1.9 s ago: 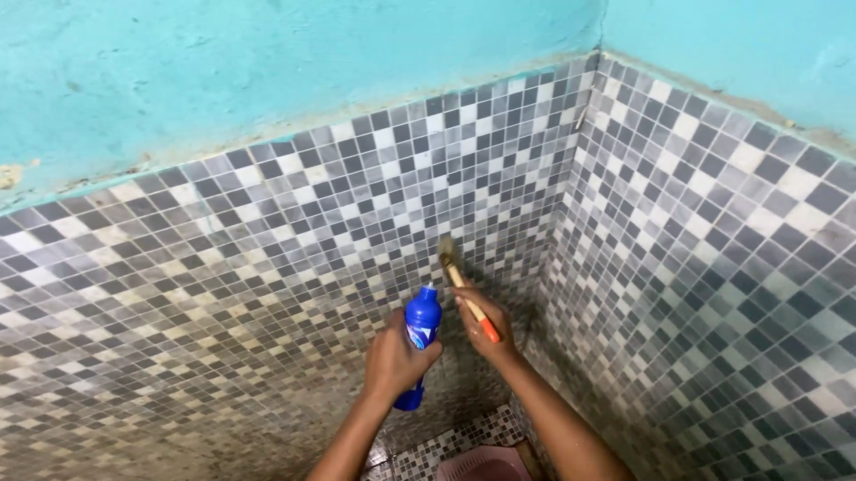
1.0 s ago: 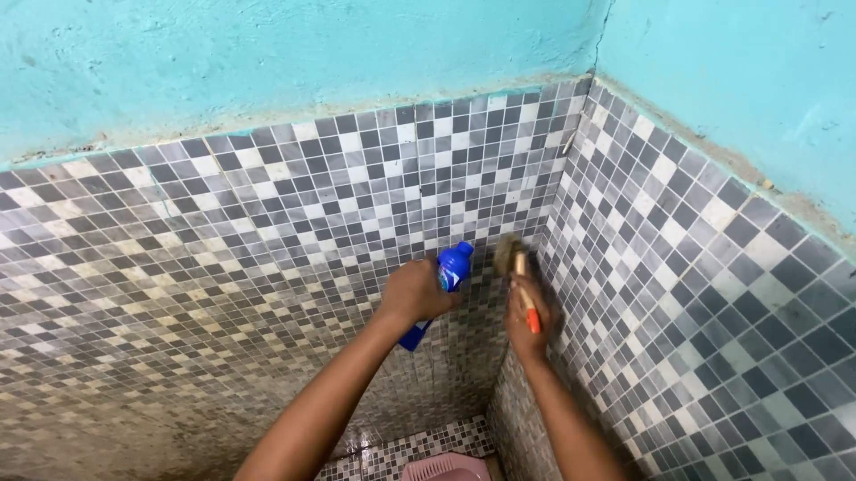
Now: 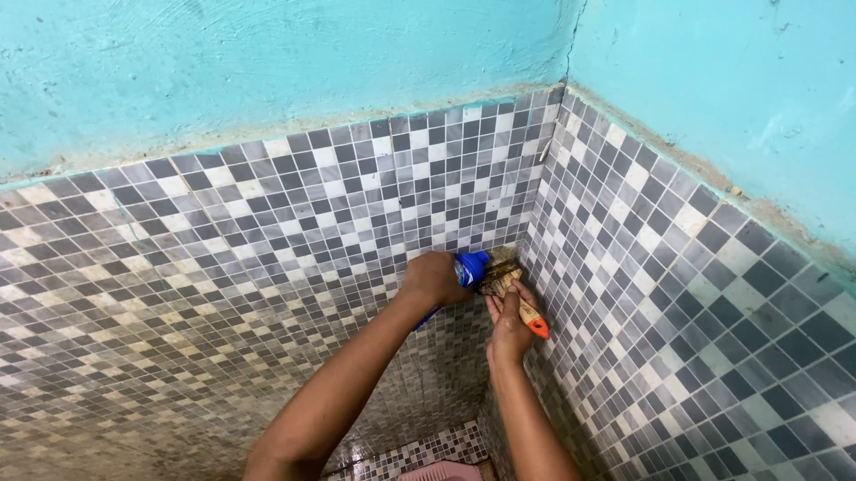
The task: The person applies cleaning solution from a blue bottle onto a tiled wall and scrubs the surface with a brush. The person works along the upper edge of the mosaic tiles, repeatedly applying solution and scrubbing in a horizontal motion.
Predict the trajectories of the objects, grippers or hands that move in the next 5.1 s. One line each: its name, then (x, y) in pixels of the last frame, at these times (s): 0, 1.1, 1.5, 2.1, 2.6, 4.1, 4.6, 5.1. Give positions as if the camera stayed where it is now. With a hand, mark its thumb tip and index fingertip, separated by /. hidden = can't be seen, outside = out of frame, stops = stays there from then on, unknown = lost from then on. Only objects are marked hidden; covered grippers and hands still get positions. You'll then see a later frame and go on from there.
blue plastic bottle: (452, 282) (452, 288) (414, 283) (383, 310) (402, 310) (342, 336) (338, 338) (326, 341)
wooden brush with orange tip: (511, 287) (514, 285) (458, 287) (483, 288) (521, 192) (414, 293) (410, 290) (378, 294)
left hand: (468, 297)/(447, 270) (471, 301)/(448, 269) (443, 293)/(409, 263) (411, 319)/(381, 287) (428, 318)/(399, 289) (365, 348)/(341, 313) (356, 349)/(335, 312) (346, 348)/(323, 316)
right hand: (512, 288)/(515, 279) (516, 282)/(519, 275) (442, 300)/(444, 288) (469, 303)/(466, 295) (504, 211)/(497, 202) (403, 311)/(396, 300) (396, 313)/(397, 298) (369, 307)/(358, 296)

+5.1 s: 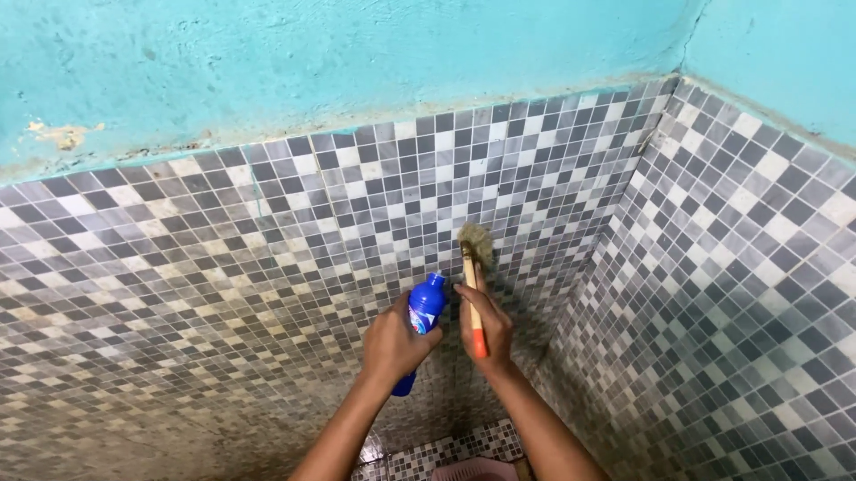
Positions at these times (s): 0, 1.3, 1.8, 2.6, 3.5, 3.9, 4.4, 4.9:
blue plastic bottle: (420, 326) (399, 329) (382, 353) (331, 385) (287, 430) (267, 435) (194, 457) (175, 457)
wooden brush with orange tip: (472, 282) (445, 269) (410, 278) (341, 295) (298, 318) (449, 280) (246, 307) (291, 313)
left hand: (443, 333)/(413, 302) (421, 324)/(384, 301) (408, 346)/(372, 325) (357, 376)/(324, 362) (312, 415)/(270, 405) (292, 422)/(257, 410) (218, 450)/(190, 425) (199, 454)/(175, 418)
right hand: (463, 295)/(453, 283) (445, 290)/(437, 279) (403, 304)/(397, 290) (334, 311)/(328, 304) (291, 347)/(284, 334) (450, 293)/(458, 271) (249, 316)/(257, 297) (283, 311)/(295, 299)

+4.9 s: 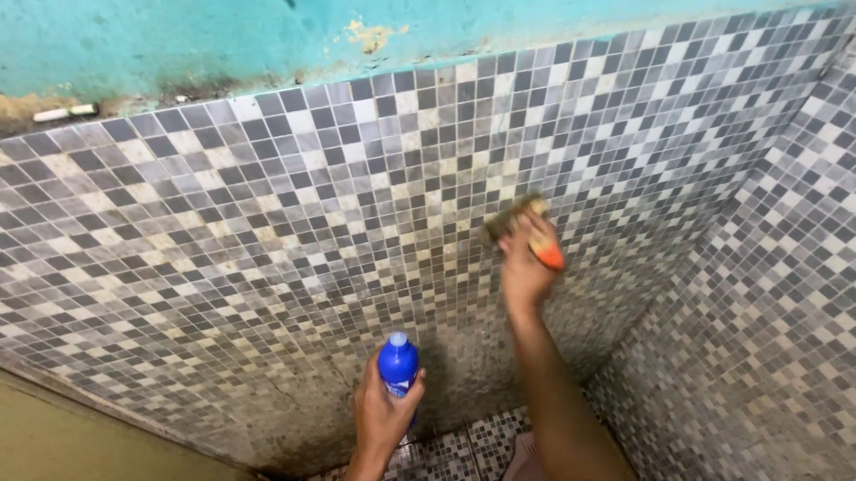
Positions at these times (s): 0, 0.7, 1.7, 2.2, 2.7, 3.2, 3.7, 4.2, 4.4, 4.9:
blue plastic bottle: (399, 378) (435, 302) (341, 306) (345, 304) (338, 318) (355, 322) (349, 331) (331, 342) (330, 339) (340, 343)
wooden brush with orange tip: (527, 228) (590, 190) (409, 230) (559, 205) (414, 226) (463, 218) (541, 205) (355, 256) (410, 231) (487, 216)
left hand: (423, 374)/(389, 345) (463, 296)/(427, 276) (372, 297)/(335, 275) (373, 298)/(336, 276) (367, 305)/(325, 290) (385, 311)/(345, 293) (378, 319)/(336, 302) (359, 331)/(329, 316) (358, 328)/(326, 312) (367, 334)/(336, 316)
right hand: (522, 225)/(527, 217) (579, 202)/(608, 175) (397, 252)/(405, 224) (550, 223)/(567, 201) (417, 250)/(412, 226) (449, 245)/(453, 216) (536, 233)/(543, 210) (351, 275)/(346, 249) (412, 246)/(405, 237) (471, 239)/(476, 228)

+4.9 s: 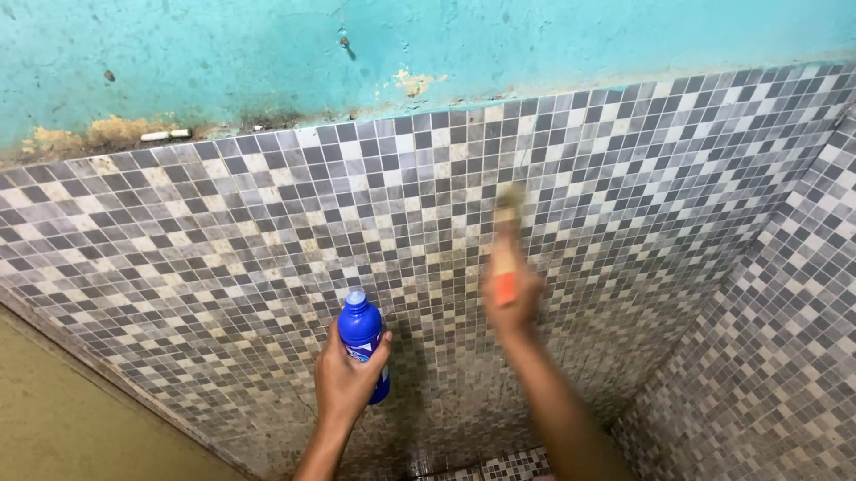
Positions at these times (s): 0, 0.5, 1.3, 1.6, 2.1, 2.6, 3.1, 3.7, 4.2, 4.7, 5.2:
blue plastic bottle: (364, 346) (373, 330) (343, 314) (350, 320) (372, 329) (345, 332) (340, 323) (297, 325) (295, 332) (319, 309) (343, 257)
wooden brush with orange tip: (506, 238) (508, 233) (450, 254) (477, 248) (506, 242) (393, 269) (530, 239) (392, 266) (393, 263) (486, 245) (441, 257)
left hand: (389, 339)/(362, 322) (401, 324)/(365, 301) (367, 304)/(336, 291) (374, 313)/(342, 298) (397, 323)/(362, 303) (372, 328)/(336, 303) (367, 320)/(336, 297) (322, 321)/(287, 301) (321, 326)/(285, 302) (342, 312)/(311, 287) (373, 280)/(348, 243)
right hand: (490, 258)/(495, 248) (508, 254)/(512, 237) (449, 263)/(447, 248) (467, 265)/(470, 244) (497, 259)/(497, 240) (382, 298)/(381, 279) (525, 251)/(538, 234) (387, 282)/(389, 258) (384, 282)/(391, 261) (480, 259)/(487, 241) (444, 263)/(455, 242)

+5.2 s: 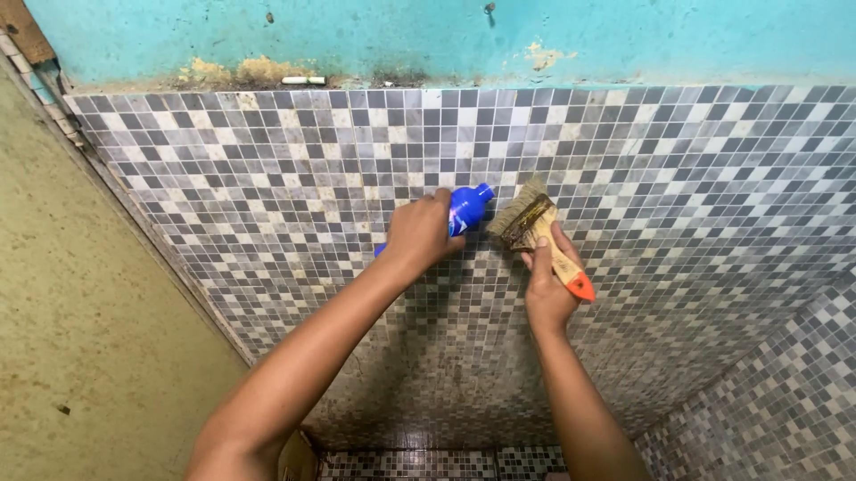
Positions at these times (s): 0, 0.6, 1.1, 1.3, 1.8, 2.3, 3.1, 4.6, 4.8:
blue plastic bottle: (437, 220) (454, 211) (455, 219) (443, 227) (460, 222) (420, 246) (433, 242) (461, 238) (455, 228)
wooden brush with orange tip: (538, 234) (545, 232) (548, 232) (546, 232) (613, 202) (468, 175) (517, 177) (705, 163) (534, 159)
left hand: (463, 246)/(444, 208) (467, 210)/(469, 193) (468, 225)/(467, 203) (453, 226)/(457, 211) (477, 241)/(452, 205) (446, 245)/(413, 225) (460, 242)/(424, 226) (492, 238)/(454, 216) (485, 226)/(447, 206)
right hand: (541, 240)/(554, 221) (551, 235)/(563, 223) (554, 233)/(565, 221) (553, 233)/(564, 221) (607, 208)/(627, 196) (460, 195)/(454, 174) (505, 197)/(500, 174) (678, 178)/(691, 155) (524, 189)/(522, 151)

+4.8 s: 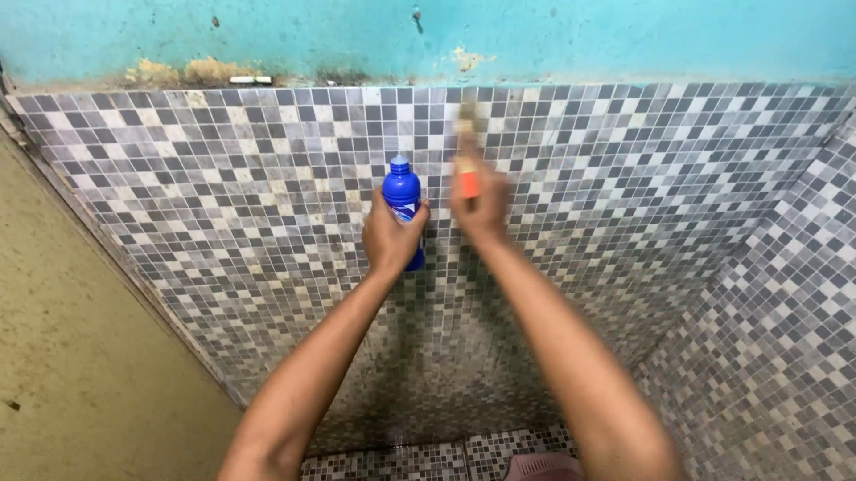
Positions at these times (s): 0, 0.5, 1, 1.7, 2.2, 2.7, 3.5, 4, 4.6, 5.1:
blue plastic bottle: (403, 211) (393, 207) (383, 210) (382, 214) (387, 222) (343, 238) (393, 247) (400, 252) (396, 262) (392, 269)
wooden brush with orange tip: (467, 146) (623, 138) (447, 144) (445, 146) (583, 148) (396, 162) (480, 190) (519, 121) (507, 198) (477, 295)
left hand: (429, 208)/(395, 192) (417, 202)/(367, 178) (410, 202)/(366, 183) (407, 206)/(372, 193) (411, 219)/(377, 204) (368, 230)/(329, 214) (416, 242)/(380, 224) (424, 245)/(388, 230) (422, 257)/(384, 241) (416, 264)/(382, 247)
right hand: (461, 172)/(456, 139) (617, 144)/(628, 125) (441, 165)/(437, 142) (439, 170)/(428, 154) (578, 150)/(585, 137) (390, 182)/(380, 154) (490, 211)/(459, 187) (538, 135)/(517, 115) (532, 176)/(521, 155) (478, 277)/(472, 259)

